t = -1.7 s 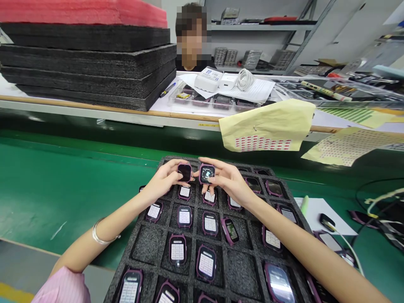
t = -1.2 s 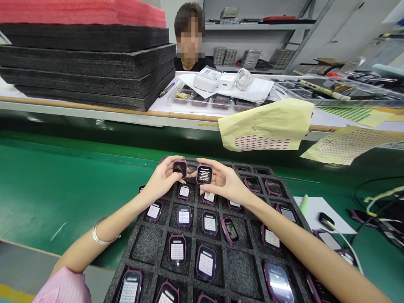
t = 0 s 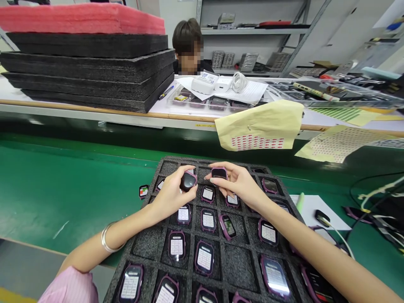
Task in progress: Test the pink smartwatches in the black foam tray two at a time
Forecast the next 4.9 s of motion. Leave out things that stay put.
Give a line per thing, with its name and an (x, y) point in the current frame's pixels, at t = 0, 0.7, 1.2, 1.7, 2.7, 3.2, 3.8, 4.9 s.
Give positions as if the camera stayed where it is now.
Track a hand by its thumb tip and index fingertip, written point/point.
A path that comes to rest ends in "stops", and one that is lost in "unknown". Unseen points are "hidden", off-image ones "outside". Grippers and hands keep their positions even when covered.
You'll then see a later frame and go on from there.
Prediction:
pink smartwatch: (188, 181) (192, 184) (194, 187) (194, 189) (191, 190) (195, 187) (198, 188) (192, 192)
pink smartwatch: (219, 174) (223, 190) (221, 191) (221, 189) (226, 194) (218, 192) (221, 192) (223, 195)
left hand: (195, 186)/(196, 168) (200, 189)/(202, 170) (199, 193)/(204, 176) (199, 194)/(204, 177) (198, 192)/(203, 176) (200, 189)/(201, 176) (200, 192)/(203, 178) (198, 197)/(203, 184)
right hand: (211, 176)/(208, 168) (229, 189)/(212, 175) (225, 193)/(210, 177) (224, 190)/(211, 175) (229, 195)/(214, 178) (219, 194)/(209, 179) (221, 194)/(212, 175) (228, 198)/(212, 180)

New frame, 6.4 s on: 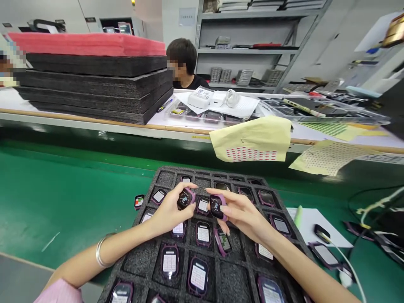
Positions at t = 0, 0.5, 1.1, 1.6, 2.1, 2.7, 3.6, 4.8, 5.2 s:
pink smartwatch: (185, 199) (191, 197) (192, 201) (185, 202) (186, 204) (187, 208) (185, 207) (185, 202) (191, 201)
left hand: (192, 203)/(197, 188) (197, 202)/(198, 186) (194, 205)/(194, 191) (191, 206)/(194, 194) (193, 209)/(197, 194) (192, 215)/(199, 202) (191, 210)/(196, 198) (191, 210)/(195, 195) (196, 208)/(198, 188)
right hand: (219, 205)/(206, 189) (216, 201)/(206, 189) (215, 208)/(206, 190) (213, 209)/(202, 193) (215, 209)/(202, 193) (215, 214)/(201, 198) (215, 210)/(202, 194) (215, 213)/(201, 196) (213, 205)/(205, 192)

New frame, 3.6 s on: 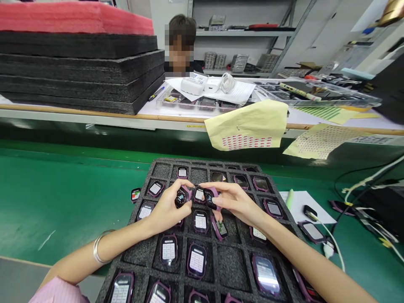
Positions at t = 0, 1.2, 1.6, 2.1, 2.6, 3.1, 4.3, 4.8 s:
pink smartwatch: (182, 197) (183, 192) (188, 191) (189, 191) (189, 191) (188, 190) (183, 190) (185, 194)
pink smartwatch: (211, 198) (210, 199) (210, 193) (213, 194) (214, 196) (215, 192) (201, 174) (201, 174)
pink smartwatch: (218, 178) (218, 178) (218, 178) (218, 178) (218, 178) (218, 178) (222, 174) (219, 189)
left hand: (189, 199)/(194, 187) (189, 199)/(193, 185) (193, 197)/(195, 177) (192, 196)/(196, 179) (194, 192)/(195, 179) (193, 189)/(195, 178) (192, 196)/(195, 176) (194, 198)/(197, 182)
right hand: (212, 198)/(199, 183) (213, 201)/(198, 185) (211, 193)/(202, 181) (214, 197)/(204, 179) (221, 183)/(203, 181) (218, 184)/(205, 177) (218, 173)/(216, 173) (212, 187)/(214, 184)

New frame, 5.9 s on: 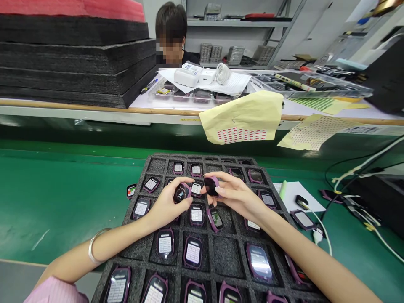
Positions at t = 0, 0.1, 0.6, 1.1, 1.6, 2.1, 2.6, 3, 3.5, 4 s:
pink smartwatch: (211, 186) (213, 187) (213, 191) (215, 192) (214, 192) (215, 192) (218, 190) (215, 194) (212, 192) (218, 188)
left hand: (189, 198)/(193, 182) (188, 198)/(193, 182) (188, 201)/(195, 186) (188, 201)/(195, 183) (190, 201)/(195, 184) (189, 201)/(194, 188) (186, 199)/(193, 185) (187, 199)/(193, 185) (195, 206)/(193, 177) (192, 203)/(192, 178)
right hand: (215, 190)/(205, 175) (217, 189)/(205, 175) (217, 191)/(204, 179) (219, 191)/(207, 179) (218, 192)/(208, 181) (218, 194)/(208, 183) (221, 192)/(210, 181) (219, 193)/(208, 183) (211, 208)/(204, 182) (213, 204)/(209, 178)

